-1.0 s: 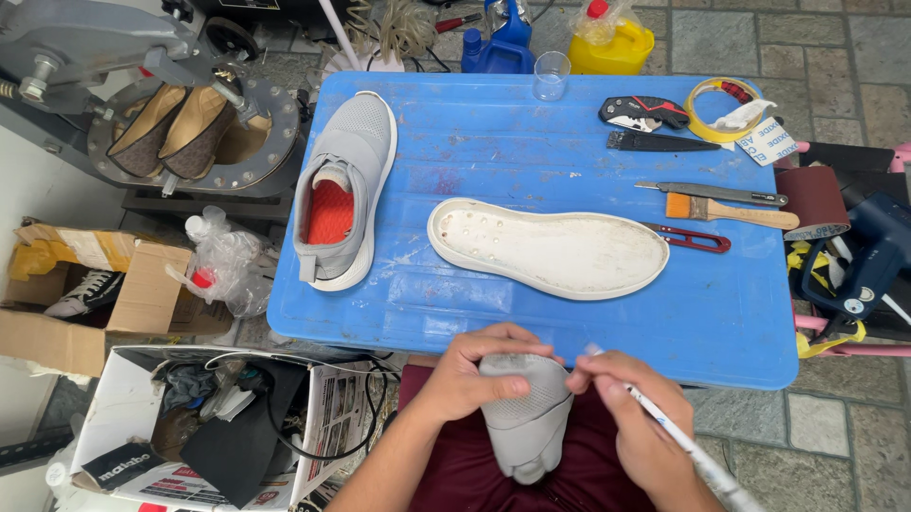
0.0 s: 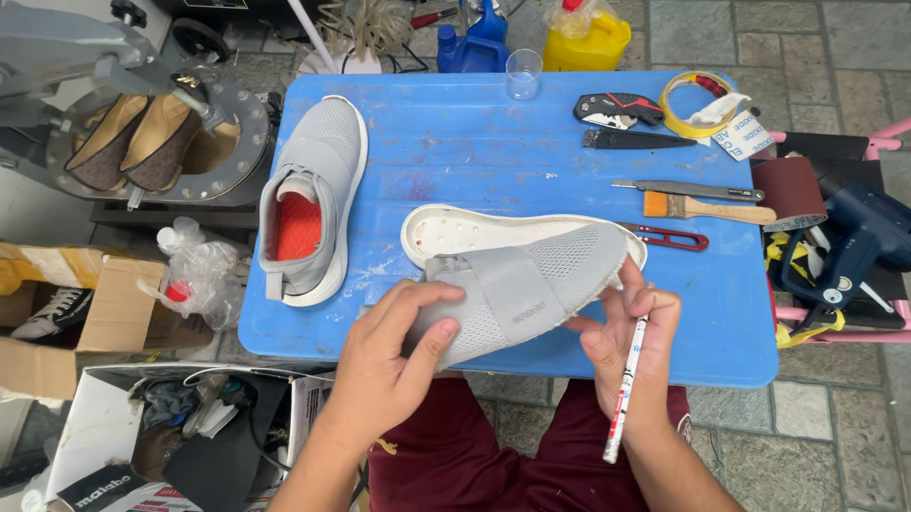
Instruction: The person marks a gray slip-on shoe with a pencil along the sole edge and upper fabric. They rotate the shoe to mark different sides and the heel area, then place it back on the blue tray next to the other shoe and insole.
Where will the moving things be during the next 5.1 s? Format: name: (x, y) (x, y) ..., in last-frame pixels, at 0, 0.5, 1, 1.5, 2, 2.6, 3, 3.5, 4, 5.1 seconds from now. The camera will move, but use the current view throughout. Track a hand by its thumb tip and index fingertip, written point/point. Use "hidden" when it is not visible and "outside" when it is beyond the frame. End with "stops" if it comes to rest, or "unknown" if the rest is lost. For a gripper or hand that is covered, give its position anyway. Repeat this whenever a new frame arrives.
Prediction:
gray slip-on shoe upper without sole: (501, 299) (473, 318) (475, 316) (478, 306) (482, 313) (464, 313) (456, 295) stops
white patterned pencil: (626, 381) (613, 379) (621, 383) (643, 390) (663, 421) (679, 364) (672, 333) (672, 320) (666, 318) (663, 327)
left hand: (451, 328)/(449, 296) (462, 381)/(429, 299) (458, 361)/(435, 283) (499, 352)/(489, 297) (509, 363)/(497, 307) (480, 365)/(471, 285) (472, 327)/(456, 270) stops
right hand: (590, 330)/(633, 308) (562, 347)/(612, 319) (572, 346)/(621, 321) (599, 330)/(610, 317) (621, 369)/(629, 353) (623, 314)/(622, 299) (605, 299)/(611, 286) (609, 288)/(604, 278) (600, 283)/(595, 274) (595, 291)/(591, 283)

